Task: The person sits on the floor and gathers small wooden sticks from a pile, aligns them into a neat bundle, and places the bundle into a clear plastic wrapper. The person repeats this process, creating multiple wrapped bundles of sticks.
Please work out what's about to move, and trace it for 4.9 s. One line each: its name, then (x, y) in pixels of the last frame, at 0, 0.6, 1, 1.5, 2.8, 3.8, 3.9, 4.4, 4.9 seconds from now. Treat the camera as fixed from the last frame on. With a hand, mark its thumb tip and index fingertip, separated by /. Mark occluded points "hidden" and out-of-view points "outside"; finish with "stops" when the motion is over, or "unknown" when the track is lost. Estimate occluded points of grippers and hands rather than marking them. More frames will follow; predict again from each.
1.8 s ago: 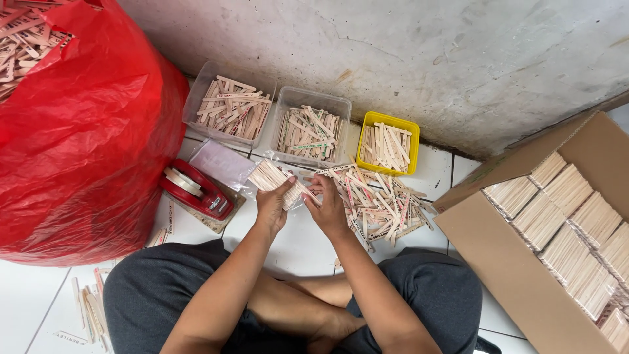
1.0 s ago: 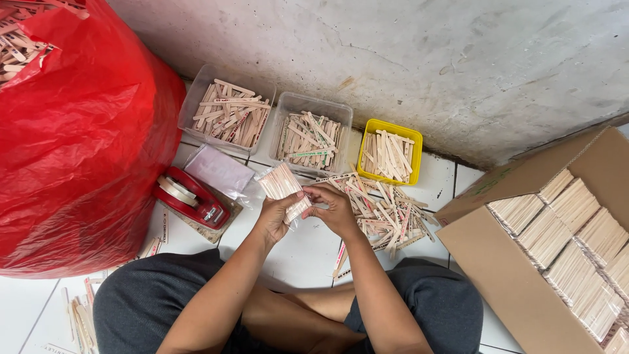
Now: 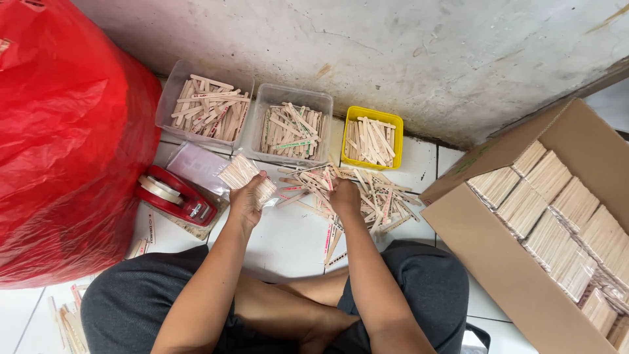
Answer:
bundle of wooden sticks in clear wrapper: (247, 179) (244, 179) (244, 179) (245, 179) (240, 178) (247, 177) (249, 178) (252, 180) (262, 183)
wooden sticks with red print: hidden hidden (342, 163) (334, 173) (289, 201) (282, 184) (283, 186) (282, 187) hidden
left hand: (267, 173)/(254, 172) (264, 172)/(253, 173) (264, 171)/(250, 171) (264, 172)/(250, 172) (258, 169)/(243, 171) (265, 169)/(251, 168) (267, 169)/(252, 169) (267, 171)/(252, 169) (280, 177)/(264, 171)
right hand: (329, 194)/(330, 191) (319, 192)/(327, 180) (335, 174)/(336, 172) (335, 166)/(324, 167) (281, 199)/(280, 204) (288, 195)/(282, 175) (286, 192)/(282, 178) (284, 191)/(283, 182) (294, 193)/(295, 174)

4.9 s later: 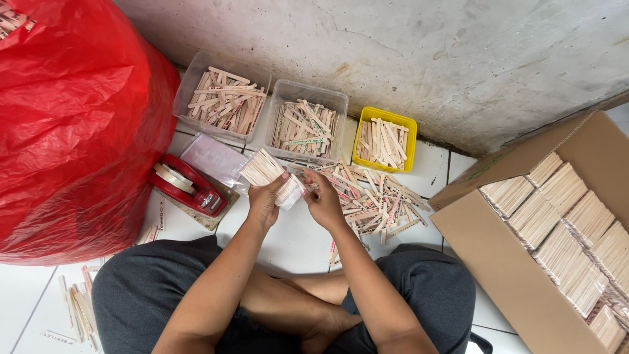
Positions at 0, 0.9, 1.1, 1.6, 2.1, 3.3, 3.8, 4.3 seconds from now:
bundle of wooden sticks in clear wrapper: (272, 178) (278, 182) (280, 181) (275, 177) (279, 178) (245, 162) stops
wooden stick with green print: (306, 142) (306, 142) (306, 142) (306, 142) (306, 142) (301, 144) (309, 124) (306, 140)
left hand: (291, 173)/(275, 167) (297, 183)/(283, 172) (301, 186)/(286, 174) (299, 181)/(284, 169) (298, 182)/(286, 172) (250, 152)/(243, 157) stops
right hand: (303, 190)/(305, 172) (305, 203)/(302, 186) (302, 190)/(304, 187) (302, 184)/(301, 179) (297, 190)/(307, 183) (310, 148)/(305, 143) (311, 123)/(314, 124) (313, 146)/(312, 141)

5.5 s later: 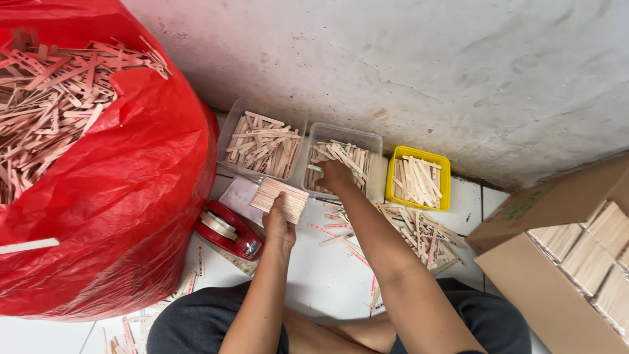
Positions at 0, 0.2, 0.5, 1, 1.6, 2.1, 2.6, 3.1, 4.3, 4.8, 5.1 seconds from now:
bundle of wooden sticks in clear wrapper: (279, 200) (278, 199) (279, 199) (284, 198) (292, 199) (303, 201) (299, 203) (315, 210) (328, 215) (326, 215) (323, 217)
wooden stick with green print: (316, 168) (318, 168) (346, 151) (361, 193) (356, 221) (353, 226) (345, 231) (346, 244) hidden hidden hidden
wooden stick with green print: hidden hidden hidden (398, 194) (394, 219) (391, 222) (382, 235) (370, 242) (358, 237) (372, 225) (370, 227)
left hand: (283, 190)/(276, 195) (282, 190)/(276, 194) (283, 190)/(276, 194) (297, 205)/(288, 197) (301, 211)/(295, 201) (307, 213)/(298, 205) (310, 214)/(286, 200) (336, 228)/(302, 207) (323, 222)/(318, 220) (327, 219)/(315, 216) (336, 219)/(322, 215)
right hand: (318, 182)/(316, 168) (319, 179)/(320, 170) (341, 152)/(340, 148) (378, 194)/(377, 191) (378, 222)/(376, 218) (375, 222)/(373, 217) (363, 234)/(361, 230) (348, 249)/(346, 241) (340, 240)/(351, 227) (355, 223)/(361, 219) (348, 229)/(352, 217)

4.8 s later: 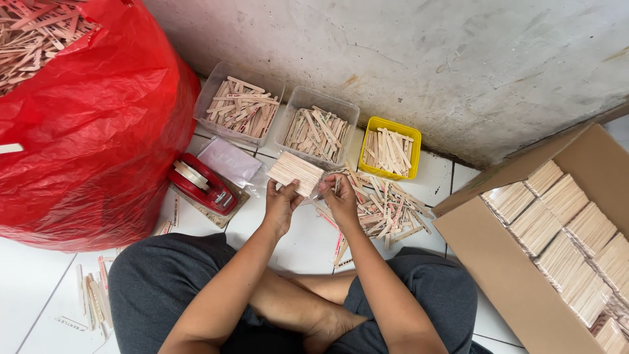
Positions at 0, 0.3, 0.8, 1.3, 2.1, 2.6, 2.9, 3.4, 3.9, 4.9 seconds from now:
bundle of wooden sticks in clear wrapper: (296, 174) (293, 177) (290, 176) (292, 178) (306, 194) (312, 198) (315, 200) (316, 200) (308, 189) (306, 194)
wooden stick with green print: (337, 185) (337, 188) (328, 192) (335, 191) (341, 192) (326, 193) (323, 194) (325, 194) (315, 195) (305, 185)
left hand: (297, 179)/(287, 177) (304, 179)/(293, 176) (311, 187)/(300, 181) (315, 189)/(306, 181) (305, 192)/(306, 190) (304, 194)/(307, 194) (309, 197)/(310, 195) (319, 199)/(322, 197) (308, 200)/(310, 189) (307, 189)/(307, 182)
right hand: (321, 182)/(327, 180) (315, 189)/(321, 178) (306, 196)/(320, 175) (316, 185)/(318, 179) (324, 195)/(324, 189) (334, 194)/(331, 193) (334, 197)/(329, 195) (329, 199)/(326, 180) (332, 193)/(336, 179) (312, 188)/(316, 178)

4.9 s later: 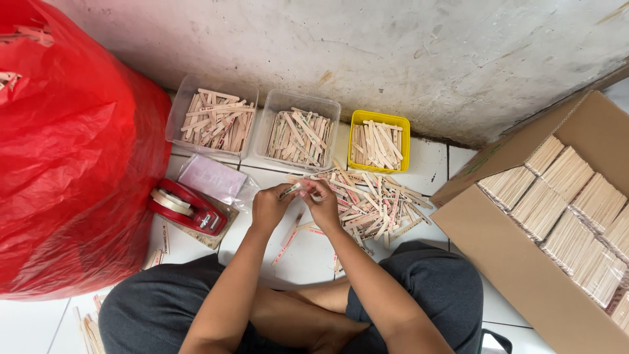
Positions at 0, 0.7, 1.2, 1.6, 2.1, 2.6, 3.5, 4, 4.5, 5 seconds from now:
bundle of wooden sticks in clear wrapper: (294, 200) (307, 204) (305, 211) (303, 201) (304, 203) (255, 166) (248, 177) (247, 173) stops
thin wooden sticks: hidden hidden hidden hidden hidden hidden (299, 191) (290, 196) (287, 197) (283, 194)
left hand: (295, 194)/(294, 187) (307, 192)/(306, 188) (305, 198)/(304, 197) (298, 184)/(296, 179) (296, 182)/(296, 179) (253, 168)/(239, 172) (258, 168)/(247, 169) (259, 163)/(244, 165) stops
right hand: (299, 192)/(301, 181) (305, 182)/(311, 185) (297, 191)/(302, 192) (305, 199)/(310, 191) (310, 186)/(313, 180) (313, 196)/(315, 188) (304, 201)/(306, 201) (294, 204)/(297, 205) stops

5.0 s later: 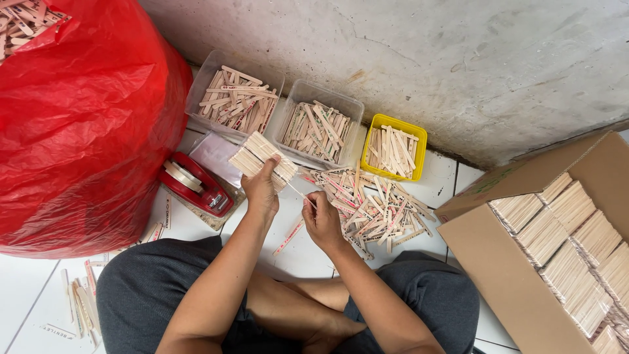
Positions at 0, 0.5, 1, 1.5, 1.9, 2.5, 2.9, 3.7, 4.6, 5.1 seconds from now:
bundle of wooden sticks in clear wrapper: (263, 162) (273, 164) (275, 166) (272, 163) (293, 173) (283, 180) (291, 182) (290, 178) (289, 175) (308, 179)
left hand: (278, 156)/(260, 152) (291, 158)/(273, 152) (288, 162)/(271, 158) (294, 164)/(278, 157) (317, 182)/(303, 172) (277, 156)/(273, 159) (296, 159)/(290, 159) (294, 158)/(286, 160) (300, 163)/(287, 159) (314, 184)/(304, 177)
right hand: (307, 202)/(308, 202) (309, 200)/(310, 199) (305, 199)/(307, 194) (314, 205)/(310, 202) (316, 205)/(310, 202) (305, 203)/(312, 202) (301, 210)/(312, 179) (301, 206)/(310, 176) (306, 211)/(309, 180) (309, 197)/(313, 193)

